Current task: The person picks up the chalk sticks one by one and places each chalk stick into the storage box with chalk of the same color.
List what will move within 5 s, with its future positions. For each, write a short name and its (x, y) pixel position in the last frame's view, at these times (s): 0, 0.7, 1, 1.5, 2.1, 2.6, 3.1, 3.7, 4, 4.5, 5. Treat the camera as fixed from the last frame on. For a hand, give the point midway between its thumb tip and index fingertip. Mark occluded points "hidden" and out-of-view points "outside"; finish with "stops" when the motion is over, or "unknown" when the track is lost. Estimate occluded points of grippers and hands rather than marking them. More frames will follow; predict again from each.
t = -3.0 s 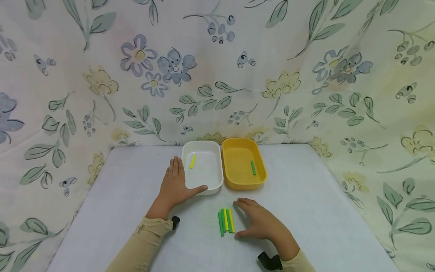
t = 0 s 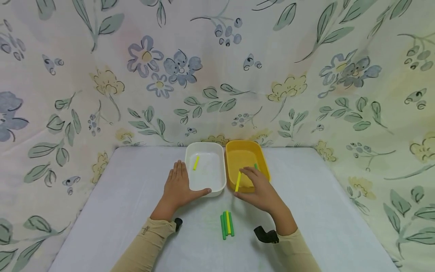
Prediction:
yellow chalk stick: (238, 182) (227, 176) (224, 176) (218, 177) (221, 180) (206, 183) stops
right hand: (236, 183) (225, 177) (222, 177) (217, 180) (217, 180) (216, 186) (221, 200) (224, 219) (225, 225) (226, 225) (229, 227)

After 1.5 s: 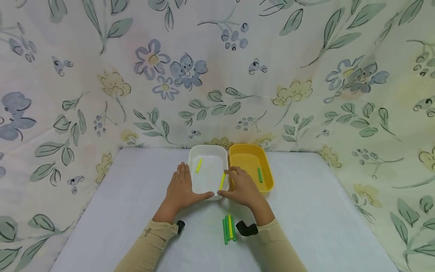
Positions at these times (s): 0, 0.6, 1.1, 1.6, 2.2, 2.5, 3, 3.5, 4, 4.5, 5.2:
yellow chalk stick: (222, 181) (225, 184) (210, 189) stops
green chalk stick: (234, 229) (234, 229) (234, 229) (234, 229) (234, 229) (234, 229) (234, 229) (236, 228) (238, 212) (236, 223) (236, 226)
right hand: (220, 183) (220, 183) (220, 189) (224, 204) (227, 223) (227, 229) (228, 229) (231, 231) (234, 214) (232, 226) (231, 228)

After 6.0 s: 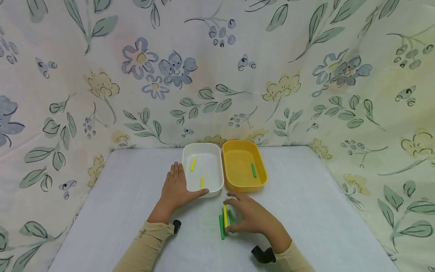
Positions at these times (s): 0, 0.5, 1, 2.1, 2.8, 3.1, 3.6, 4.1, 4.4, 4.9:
yellow chalk stick: (225, 216) (226, 202) (224, 180) (205, 180) stops
right hand: (224, 219) (224, 204) (222, 182) (220, 178) (244, 170) (249, 169) (250, 171) unknown

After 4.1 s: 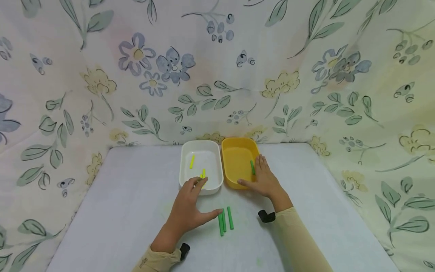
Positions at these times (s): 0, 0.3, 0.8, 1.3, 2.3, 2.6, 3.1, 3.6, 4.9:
green chalk stick: (221, 224) (221, 224) (221, 224) (221, 223) (223, 218) (224, 213) (226, 206) (229, 198) (228, 170)
left hand: (214, 195) (220, 212) (219, 221) (221, 227) (224, 221) (225, 216) (227, 208) (230, 200) (227, 170)

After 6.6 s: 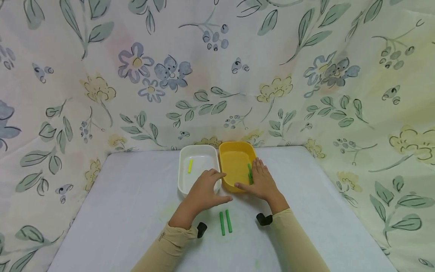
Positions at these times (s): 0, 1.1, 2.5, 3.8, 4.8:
left hand: (229, 187) (230, 219) (221, 227) (222, 225) (226, 218)

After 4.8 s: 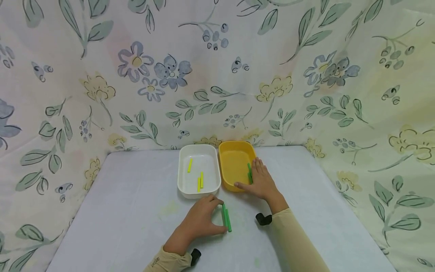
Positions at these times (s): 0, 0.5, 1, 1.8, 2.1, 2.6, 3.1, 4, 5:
green chalk stick: (224, 215) (225, 211) (226, 209) (227, 200) (224, 192) (224, 186) (225, 180) (226, 176) (248, 179)
left hand: (225, 218) (226, 213) (227, 211) (227, 201) (224, 194) (224, 186) (225, 181) (228, 174) (231, 186)

